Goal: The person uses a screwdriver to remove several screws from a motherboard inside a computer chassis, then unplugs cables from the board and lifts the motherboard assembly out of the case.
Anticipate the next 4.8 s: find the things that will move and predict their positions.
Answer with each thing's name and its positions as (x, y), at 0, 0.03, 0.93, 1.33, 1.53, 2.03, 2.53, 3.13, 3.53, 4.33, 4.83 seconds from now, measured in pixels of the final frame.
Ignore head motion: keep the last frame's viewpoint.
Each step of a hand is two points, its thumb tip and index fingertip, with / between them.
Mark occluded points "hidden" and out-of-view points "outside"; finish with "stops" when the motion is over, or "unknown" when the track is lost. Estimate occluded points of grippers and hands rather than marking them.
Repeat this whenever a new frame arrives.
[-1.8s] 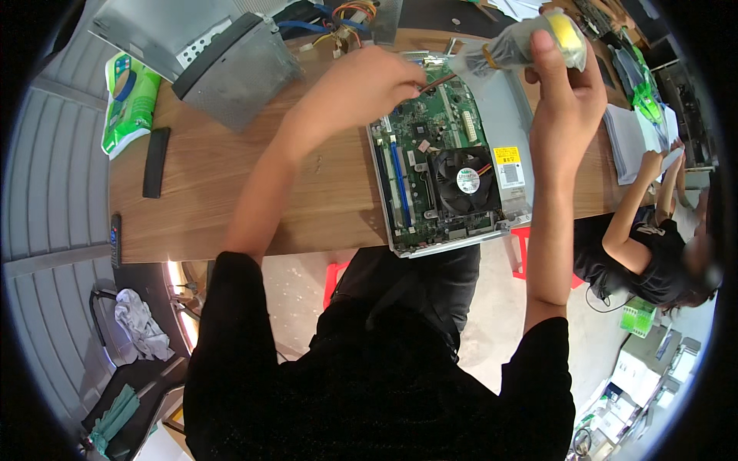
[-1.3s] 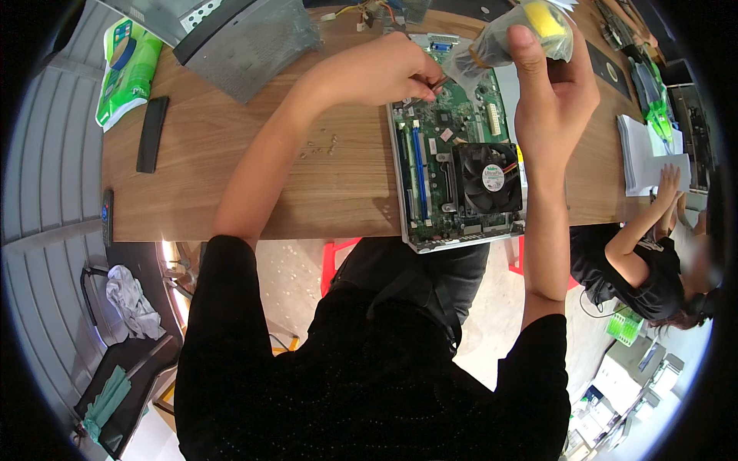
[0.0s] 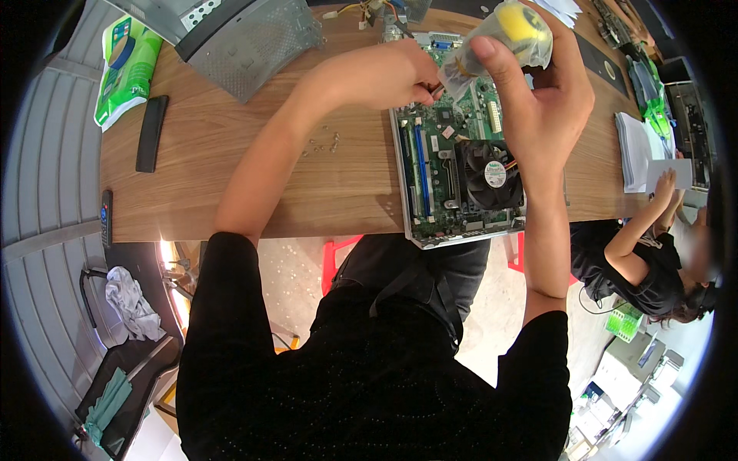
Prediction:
yellow and gray screwdriver in plastic wrap: (467, 61) (467, 60) (452, 46) (453, 39) (437, 30) (450, 26) (444, 30) (467, 42) (460, 36) (464, 36) (462, 42)
left hand: (433, 107)/(426, 95) (433, 108)/(426, 96) (425, 80)/(434, 55) (432, 48)/(450, 25) (450, 54)/(454, 20) (456, 61)/(458, 35) (474, 71)/(476, 19) (483, 99)/(490, 29) (471, 78)/(473, 22) (458, 77)/(473, 39) (478, 84)/(473, 41)
right hand: (471, 41)/(514, 12) (471, 42)/(514, 12) (449, 6)/outside outside outside (430, 7)/outside (460, 47)/outside (473, 40)/outside (476, 57)/outside (467, 50)/outside (476, 36)/outside

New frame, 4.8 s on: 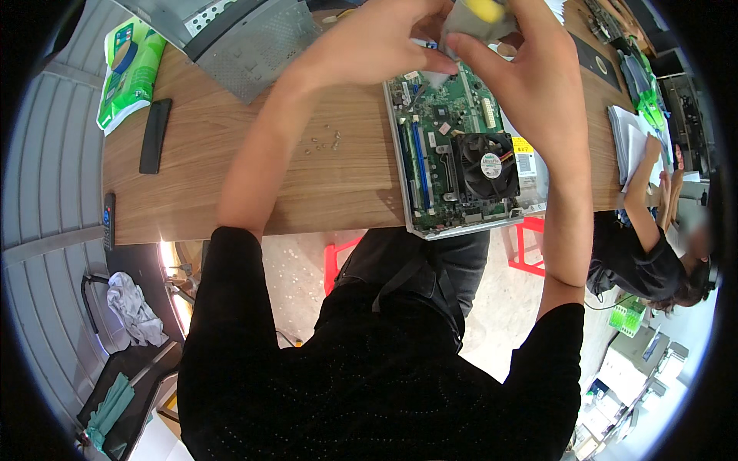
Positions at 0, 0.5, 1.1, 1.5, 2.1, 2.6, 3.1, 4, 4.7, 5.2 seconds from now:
yellow and gray screwdriver in plastic wrap: (454, 41) (540, 32) (513, 21) (453, 14) (446, 14) (427, 13) (421, 15) (415, 14) stops
small silver screw: hidden (410, 74) (380, 102) (365, 117) (366, 125) stops
left hand: (470, 79)/(465, 40) (405, 74)/(423, 44) (361, 81)/(366, 77) (360, 114)/(363, 105) (390, 37)/(383, 30) (420, 38)/(419, 7) (405, 29)/(410, 18) (412, 25)/(410, 13) (407, 24)/(411, 14) (400, 21)/(406, 11)
right hand: (466, 35)/outside (564, 10)/outside (549, 5)/outside (471, 1)/outside outside outside outside outside outside outside

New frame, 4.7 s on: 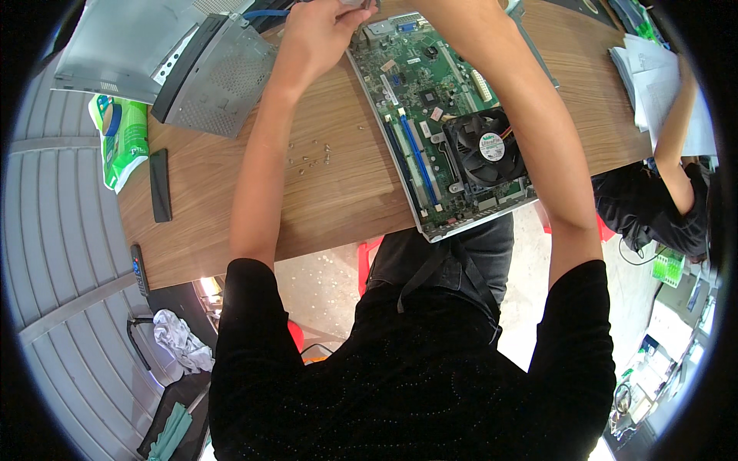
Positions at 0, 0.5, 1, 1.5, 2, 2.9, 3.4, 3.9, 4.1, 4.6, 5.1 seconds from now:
yellow and gray screwdriver in plastic wrap: (361, 3) (361, 5) (348, 11) hidden hidden hidden hidden hidden hidden outside hidden
left hand: (364, 13)/(366, 1) (356, 13)/outside (335, 12)/(338, 8) outside outside (346, 0)/outside outside (358, 7)/outside outside outside outside

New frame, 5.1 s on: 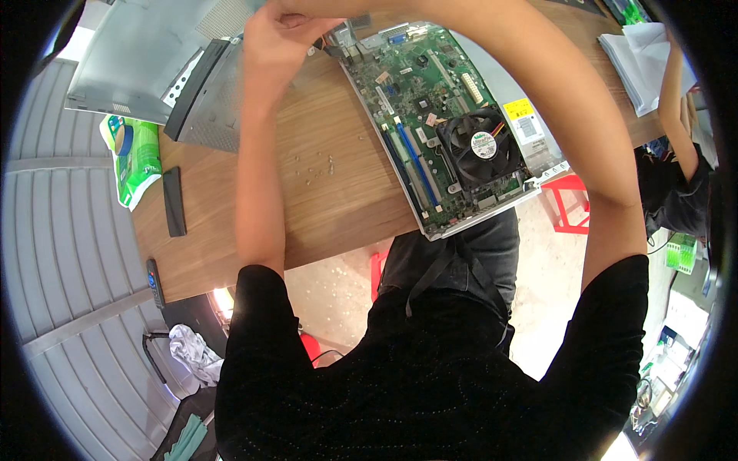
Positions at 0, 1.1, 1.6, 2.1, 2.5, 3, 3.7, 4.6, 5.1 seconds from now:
yellow and gray screwdriver in plastic wrap: hidden (336, 18) (391, 68) (492, 90) (588, 221) (513, 242) (514, 245) (515, 257) (519, 263)
small silver screw: hidden hidden (319, 133) hidden hidden hidden (351, 153) stops
left hand: (327, 19)/(316, 2) (320, 35)/(318, 9) (322, 140)/(321, 122) (347, 153)/(343, 149) (356, 161)/(351, 150) (421, 187)/(423, 169) (470, 189)/(485, 124) (445, 179)/(467, 118) (444, 182)/(473, 121)
right hand: outside outside (397, 42)/(402, 7) (556, 67)/(562, 33) (632, 195)/(619, 163) (514, 201)/(507, 200) (509, 200)/(507, 199) (517, 207)/(515, 203) (519, 220)/(524, 212)

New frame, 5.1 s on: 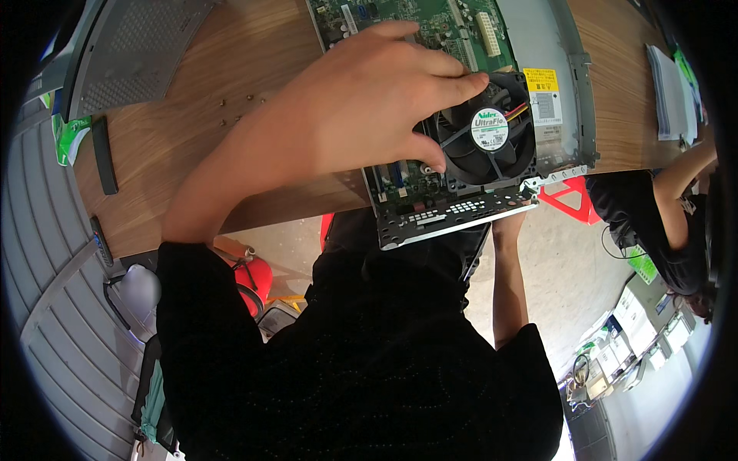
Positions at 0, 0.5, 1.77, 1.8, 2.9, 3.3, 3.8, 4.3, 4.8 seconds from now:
yellow and gray screwdriver in plastic wrap: (487, 234) (547, 272) (474, 299) (477, 301) (395, 379) (383, 404) (458, 277) (482, 316) (460, 334)
left hand: (419, 153)/(482, 82) outside (392, 150)/(405, 100) (392, 153)/(408, 100) outside outside (265, 91)/(341, 7) (338, 134)/(389, 89) (339, 125)/(393, 84)
right hand: (497, 188)/(504, 180) (598, 235)/(600, 223) outside/(641, 390) outside/(640, 391) (389, 409)/(501, 449) (337, 415)/(309, 419) (546, 392)/(582, 61) (537, 432)/(676, 243) (475, 423)/(598, 258)

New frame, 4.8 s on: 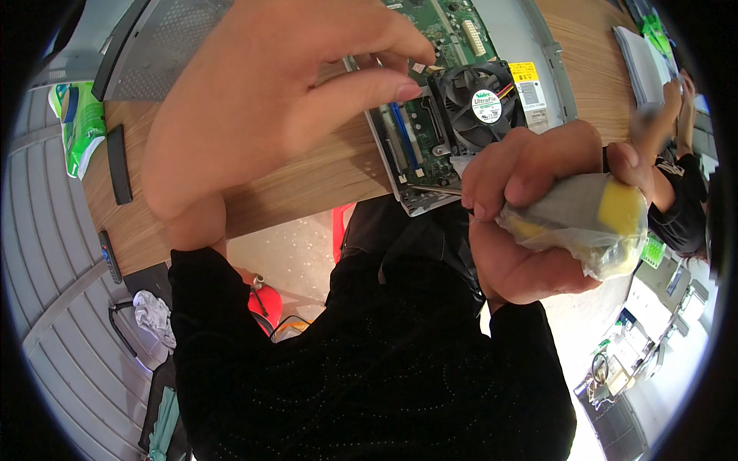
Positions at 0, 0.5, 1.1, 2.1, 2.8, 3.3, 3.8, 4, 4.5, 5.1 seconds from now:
yellow and gray screwdriver in plastic wrap: (507, 210) (419, 273) (422, 204) (454, 224) (460, 154) (456, 187) (466, 186) (470, 186) (461, 208) (483, 202)
left hand: (381, 87)/(416, 59) (378, 196)/(418, 172) (392, 212)/(430, 188) (442, 238)/(454, 156) (437, 226)/(439, 148) (449, 224)/(447, 132) (454, 234)/(459, 134) (454, 239)/(461, 132) (461, 256)/(481, 145) (449, 255)/(472, 164)
right hand: (547, 307)/(581, 125) (400, 351)/(410, 229) (387, 316)/(485, 146) (500, 234)/(435, 256) (469, 250)/(409, 234) (482, 239)/(428, 167) (503, 189)/(376, 127) (498, 219)/(378, 138) (507, 230)/(471, 171) (486, 289)/(505, 154)

